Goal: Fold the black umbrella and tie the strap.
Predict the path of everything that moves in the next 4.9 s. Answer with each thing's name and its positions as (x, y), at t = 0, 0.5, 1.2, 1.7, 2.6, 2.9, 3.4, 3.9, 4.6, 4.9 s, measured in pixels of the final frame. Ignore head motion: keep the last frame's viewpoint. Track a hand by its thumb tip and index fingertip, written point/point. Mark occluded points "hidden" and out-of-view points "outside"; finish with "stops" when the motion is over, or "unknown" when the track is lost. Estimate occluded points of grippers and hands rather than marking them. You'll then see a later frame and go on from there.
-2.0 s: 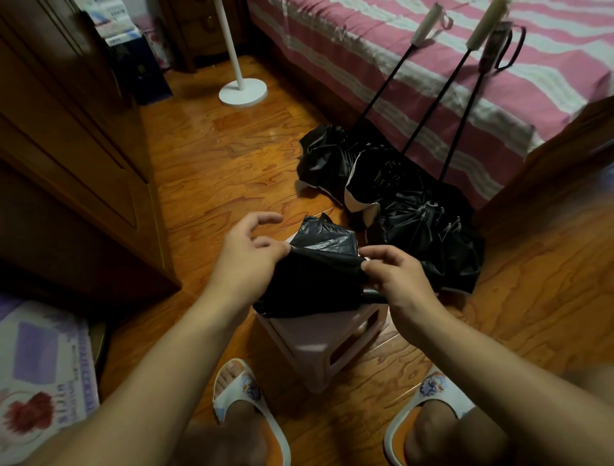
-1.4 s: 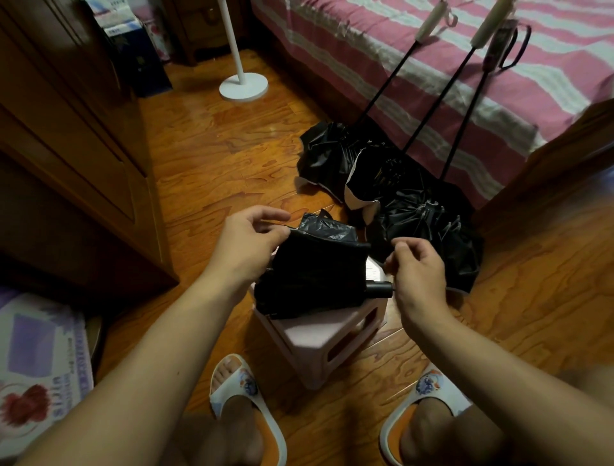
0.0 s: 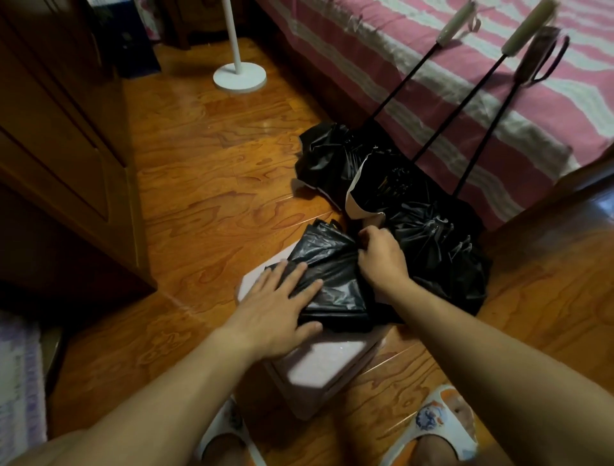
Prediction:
black folding umbrella: (324, 288) (327, 296) (315, 304) (316, 303) (322, 301) (321, 301) (320, 301) (320, 304) (326, 285) (318, 295)
left hand: (324, 320)/(324, 272) (314, 270)/(301, 245) (304, 247)/(302, 248) (297, 242)/(299, 234) (300, 237)/(302, 221) (305, 235)/(307, 218) (304, 236)/(307, 219) (303, 234)/(306, 220) (324, 313)/(320, 276) (294, 280)/(287, 269)
right hand: (361, 250)/(362, 235) (359, 248)/(373, 226) (341, 249)/(347, 256) (363, 257)/(369, 237) (371, 273)/(380, 230) (375, 282)/(390, 234) (373, 270)/(391, 243) (382, 251)/(384, 229) (349, 241)/(358, 230) (380, 313)/(376, 297)

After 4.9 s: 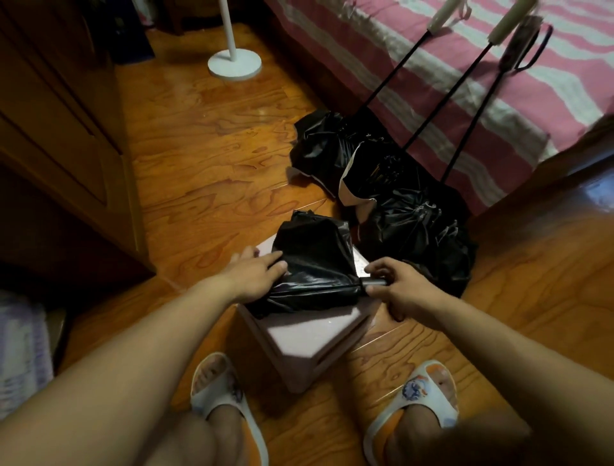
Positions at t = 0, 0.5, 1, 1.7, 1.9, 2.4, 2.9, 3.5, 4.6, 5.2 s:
left hand: (286, 259)/(280, 250) (254, 272)/(256, 274) (273, 281)/(254, 272) (309, 227)/(312, 217) (307, 226)/(312, 216) (309, 218)/(310, 209) (305, 230)/(327, 205) (308, 222)/(317, 205) (306, 223)/(315, 208) (308, 212)/(319, 194)
right hand: (366, 290)/(363, 275) (375, 261)/(369, 283) (352, 299)/(354, 279) (358, 281)/(346, 271) (353, 271)/(345, 249) (346, 270)/(355, 259) (341, 264)/(355, 249) (347, 260)/(353, 232) (343, 266)/(363, 223) (371, 250)/(370, 226)

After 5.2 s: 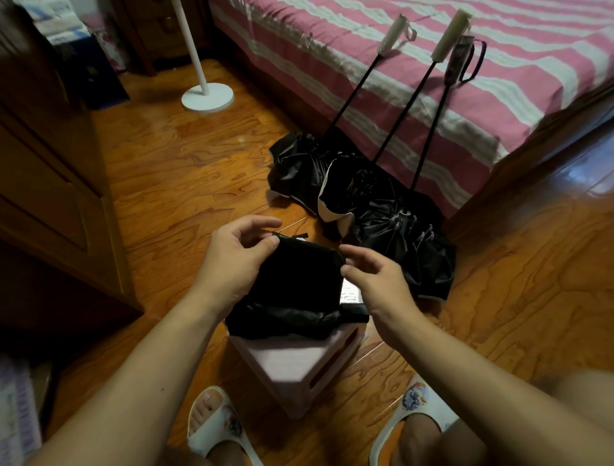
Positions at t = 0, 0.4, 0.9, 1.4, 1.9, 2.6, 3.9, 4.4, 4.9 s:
black folding umbrella: (291, 300) (292, 299) (290, 299) (292, 295) (292, 296) (291, 313) (298, 314) stops
left hand: (276, 239)/(284, 221) (274, 239)/(282, 223) (270, 242)/(276, 227) (268, 229)/(269, 201) (235, 302)/(237, 280) (233, 308)/(229, 329) (284, 272)/(280, 233) (283, 261)/(282, 244) (290, 245)/(290, 213)
right hand: (343, 268)/(340, 245) (339, 262)/(339, 256) (332, 272)/(337, 248) (325, 263)/(336, 238) (343, 244)/(346, 240) (351, 289)/(359, 308) (315, 274)/(319, 269) (323, 268)/(331, 262) (333, 269)/(335, 259)

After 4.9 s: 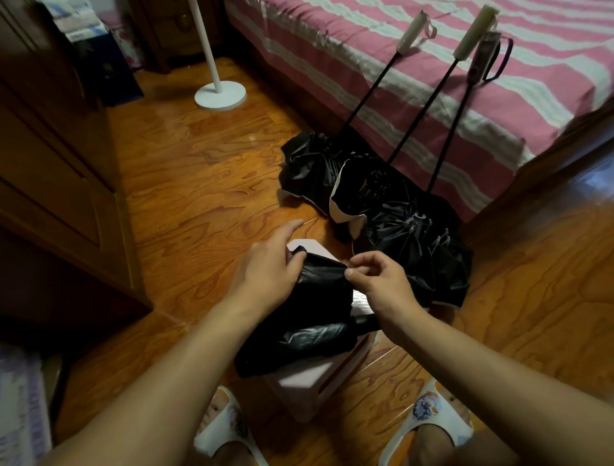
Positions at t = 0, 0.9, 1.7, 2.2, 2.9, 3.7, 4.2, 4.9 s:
left hand: (304, 248)/(305, 215) (287, 246)/(296, 244) (300, 237)/(297, 219) (294, 239)/(303, 227) (297, 239)/(306, 229) (264, 236)/(271, 221) (271, 351)/(279, 309) (244, 309)/(246, 310)
right hand: (347, 274)/(349, 263) (353, 276)/(348, 263) (352, 266)/(355, 256) (356, 258)/(345, 269) (353, 268)/(354, 248) (339, 246)/(337, 242) (338, 251)/(344, 244) (370, 306)/(370, 321)

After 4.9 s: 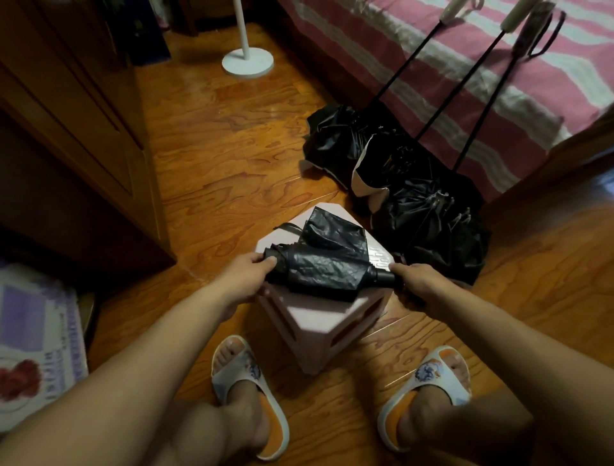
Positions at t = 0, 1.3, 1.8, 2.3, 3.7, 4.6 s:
black folding umbrella: (326, 267) (325, 268) (325, 260) (312, 280) (332, 299) (318, 277)
left hand: (274, 255)/(275, 258) (288, 257)/(268, 260) (277, 269)/(275, 296) (310, 325)/(319, 334) (286, 334)/(285, 317) (255, 281)/(273, 253)
right hand: (390, 266)/(389, 280) (352, 296)/(363, 250) (366, 281)/(370, 296) (347, 315)/(346, 324) (375, 262)/(368, 258) (342, 258)/(347, 261)

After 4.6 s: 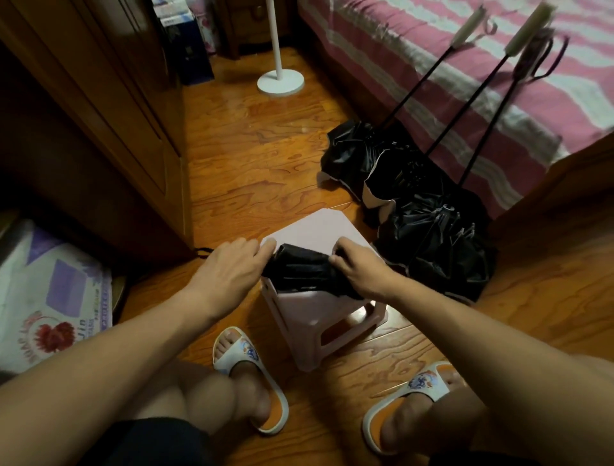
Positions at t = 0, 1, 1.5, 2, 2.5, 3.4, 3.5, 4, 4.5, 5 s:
black folding umbrella: (305, 270) (319, 298) (316, 298) (319, 302) (316, 302) (314, 302) (312, 301) (326, 296) (327, 300) (324, 311)
left hand: (250, 268)/(267, 245) (283, 308)/(279, 298) (270, 309)/(277, 296) (257, 312)/(280, 299) (255, 315)/(277, 301) (265, 310)/(277, 298) (271, 310)/(276, 297) (317, 336)/(326, 265) (334, 330)/(324, 319) (331, 315)/(333, 336)
right hand: (329, 255)/(333, 258) (333, 315)/(334, 315) (337, 315)/(334, 311) (343, 291)/(339, 291) (329, 283)/(330, 284) (336, 313)/(329, 293) (336, 308)/(332, 290) (338, 320)/(340, 300) (417, 242)/(415, 250) (374, 266)/(376, 254)

